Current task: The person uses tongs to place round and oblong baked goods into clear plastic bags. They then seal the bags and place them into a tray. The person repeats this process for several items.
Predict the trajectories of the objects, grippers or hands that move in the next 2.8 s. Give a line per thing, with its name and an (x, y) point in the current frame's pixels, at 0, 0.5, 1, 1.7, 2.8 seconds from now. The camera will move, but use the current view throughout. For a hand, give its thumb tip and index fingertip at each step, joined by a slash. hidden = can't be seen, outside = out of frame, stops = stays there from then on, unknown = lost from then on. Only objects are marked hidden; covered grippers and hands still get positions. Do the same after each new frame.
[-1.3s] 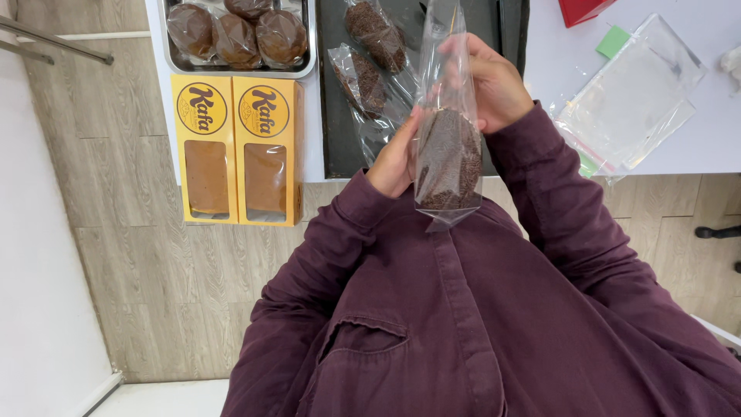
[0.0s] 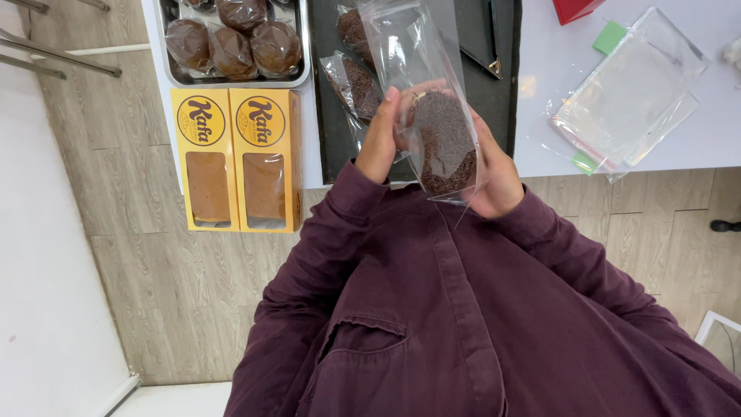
oblong chocolate pastry in clear plastic bag: (441, 133) (425, 127) (418, 115) (425, 121) (430, 121)
left hand: (396, 93)/(434, 95) (386, 71)/(433, 79) (361, 68)/(428, 71) (427, 90)/(444, 66) (361, 69)/(399, 61)
right hand: (475, 126)/(457, 106) (459, 116)/(452, 89) (441, 106)/(438, 88) (453, 116)/(440, 81) (476, 122)/(458, 119)

